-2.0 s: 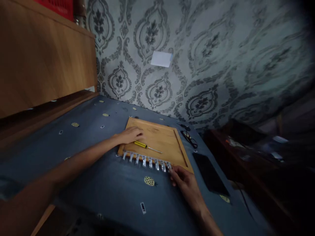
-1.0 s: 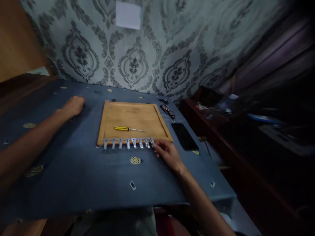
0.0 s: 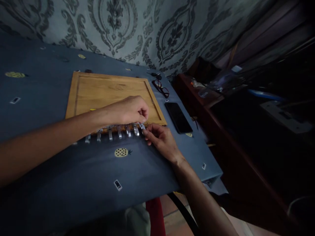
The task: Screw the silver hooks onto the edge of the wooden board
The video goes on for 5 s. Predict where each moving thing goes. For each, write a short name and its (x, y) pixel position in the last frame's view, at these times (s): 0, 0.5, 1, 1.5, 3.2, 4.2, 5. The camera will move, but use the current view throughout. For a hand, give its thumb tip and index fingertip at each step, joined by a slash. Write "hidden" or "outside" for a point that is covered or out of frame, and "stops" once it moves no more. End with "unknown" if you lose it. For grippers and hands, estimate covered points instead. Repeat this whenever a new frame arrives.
left hand: (142, 120)/(143, 123) (139, 123)/(141, 128) (138, 122)/(141, 127) (139, 123)/(142, 126) (123, 170)/(138, 145) (138, 150)/(143, 150) (139, 122)/(141, 125)

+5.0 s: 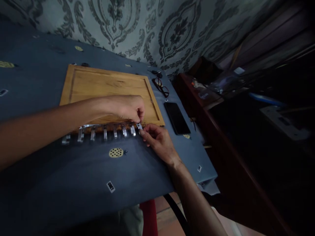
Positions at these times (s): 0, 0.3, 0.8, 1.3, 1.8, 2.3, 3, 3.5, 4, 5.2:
yellow and black screwdriver: (107, 110) (107, 110) (107, 110) (107, 110) (107, 110) (107, 110) (107, 109) (122, 92) (140, 101) (139, 104)
left hand: (136, 121)/(138, 124) (136, 121)/(140, 126) (136, 122)/(140, 126) (137, 124)/(140, 127) (138, 125)/(139, 125) (135, 111)/(138, 113) (96, 108)/(97, 109) (126, 79)/(126, 75) (148, 89)/(145, 86) (144, 94)/(142, 90)

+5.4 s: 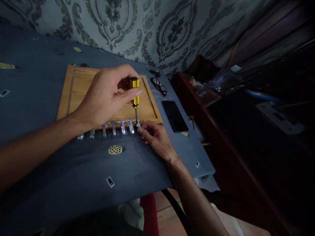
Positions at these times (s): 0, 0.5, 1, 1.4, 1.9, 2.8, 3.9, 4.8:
yellow and black screwdriver: (136, 102) (136, 102) (134, 103) (136, 103) (137, 103) (137, 104) (145, 103) (155, 92)
left hand: (140, 93)/(139, 87) (139, 92)/(148, 84) (143, 96)/(131, 92) (138, 95)/(143, 87) (142, 95)/(137, 89) (150, 98)/(137, 93) (148, 96)/(159, 86) (155, 95)/(165, 94)

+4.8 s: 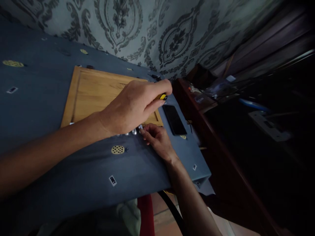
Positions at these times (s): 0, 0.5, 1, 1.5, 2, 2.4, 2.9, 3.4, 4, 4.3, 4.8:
yellow and black screwdriver: (161, 98) (161, 98) (160, 98) (162, 99) (160, 99) (161, 100) (162, 103) (163, 104) (166, 103) (164, 101) (162, 100)

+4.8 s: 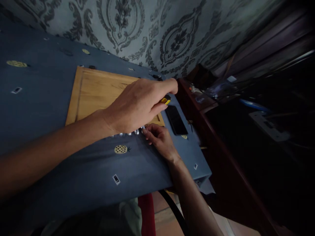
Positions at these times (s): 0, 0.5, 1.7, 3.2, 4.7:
yellow and black screwdriver: (165, 101) (166, 103) (167, 104) (159, 111) (156, 111)
left hand: (163, 103)/(173, 98) (167, 103)/(172, 101) (168, 104)/(173, 106) (165, 105)/(169, 103) (163, 104)/(169, 102)

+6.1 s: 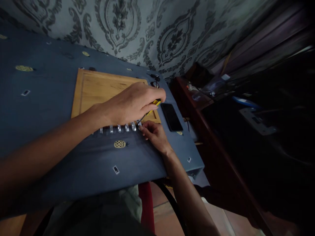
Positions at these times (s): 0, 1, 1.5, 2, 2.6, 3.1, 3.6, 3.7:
yellow and black screwdriver: (152, 109) (150, 110) (151, 109) (152, 108) (152, 109) (158, 104) hidden hidden
left hand: (155, 104)/(160, 106) (154, 105)/(160, 105) (155, 106)/(158, 106) (157, 106)/(162, 110) (159, 107)/(158, 108) (158, 104)/(164, 110) (175, 94)/(171, 107) (174, 92)/(173, 104)

